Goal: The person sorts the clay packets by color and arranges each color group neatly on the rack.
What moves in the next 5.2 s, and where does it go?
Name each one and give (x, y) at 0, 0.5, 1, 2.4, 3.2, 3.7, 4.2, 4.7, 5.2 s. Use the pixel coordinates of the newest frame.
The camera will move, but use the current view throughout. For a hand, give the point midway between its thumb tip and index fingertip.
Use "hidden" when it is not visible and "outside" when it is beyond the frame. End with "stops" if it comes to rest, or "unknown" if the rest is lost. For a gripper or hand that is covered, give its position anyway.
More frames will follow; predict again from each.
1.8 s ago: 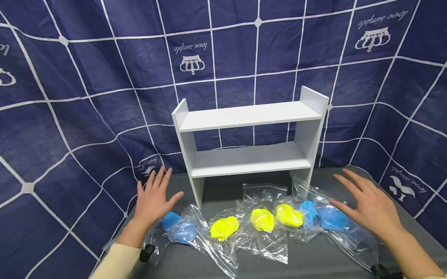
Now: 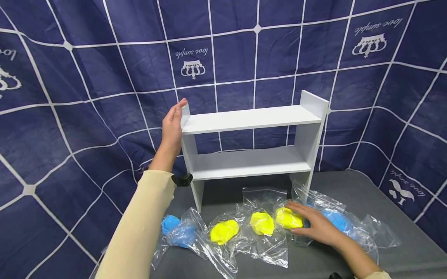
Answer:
yellow clay packet: (288, 219) (288, 217) (290, 218) (305, 163) (302, 103) (290, 104) (287, 108) stops
left hand: (179, 101) (181, 110) (178, 112) stops
right hand: (287, 221) (285, 221) (287, 223) (305, 169) (302, 103) (290, 104) (286, 106) (288, 109) (280, 147)

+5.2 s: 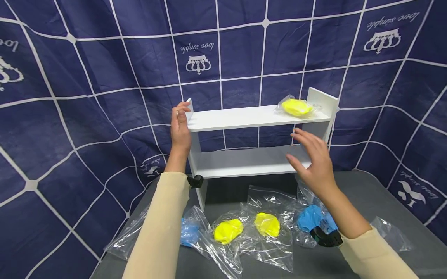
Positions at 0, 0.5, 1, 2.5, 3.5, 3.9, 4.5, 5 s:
yellow clay packet: (267, 225) (267, 225) (267, 225) (268, 221) (280, 199) (278, 189) (275, 147) (270, 104)
right hand: (289, 146) (273, 193) (270, 221) (268, 224) (283, 200) (283, 189) (281, 147) (275, 103)

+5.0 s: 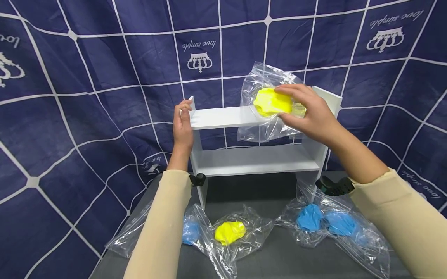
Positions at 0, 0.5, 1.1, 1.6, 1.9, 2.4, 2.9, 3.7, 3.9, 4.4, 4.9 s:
yellow clay packet: (272, 102) (268, 94) (265, 108) stops
right hand: (277, 101) (271, 92) (267, 102) (270, 94) (267, 98) (262, 130) (250, 175) (233, 227) (233, 233) (234, 236) (235, 237)

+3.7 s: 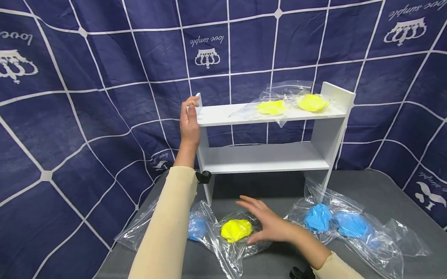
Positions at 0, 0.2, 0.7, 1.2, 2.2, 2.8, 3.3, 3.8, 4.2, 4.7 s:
yellow clay packet: (236, 230) (236, 230) (236, 230) (238, 231) (239, 234) (246, 215) (256, 186) (251, 143) (249, 97) (238, 89)
right hand: (239, 225) (239, 231) (240, 234) (241, 235) (244, 233) (254, 214) (267, 184) (268, 137) (268, 90) (248, 78)

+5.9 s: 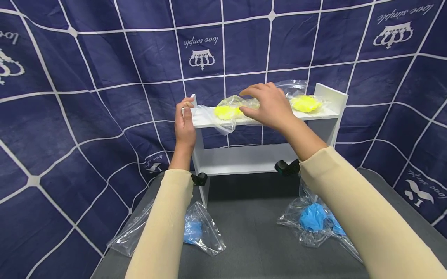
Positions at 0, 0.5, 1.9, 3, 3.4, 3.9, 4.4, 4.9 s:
blue clay packet: (313, 217) (313, 217) (313, 217) (313, 217) (313, 219) (313, 219) (310, 214) (306, 202)
right hand: (239, 101) (255, 114) (305, 199) (310, 221) (307, 225) (309, 226) (306, 221) (303, 209)

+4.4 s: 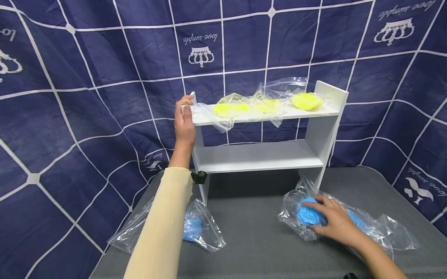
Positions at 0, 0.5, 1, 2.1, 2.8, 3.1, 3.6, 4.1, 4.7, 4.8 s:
blue clay packet: (309, 212) (305, 199) (301, 191) (294, 153) (292, 155) stops
right hand: (305, 218) (302, 207) (300, 199) (293, 156) (292, 157) (295, 155) (308, 160) (325, 179) (335, 207) (336, 211)

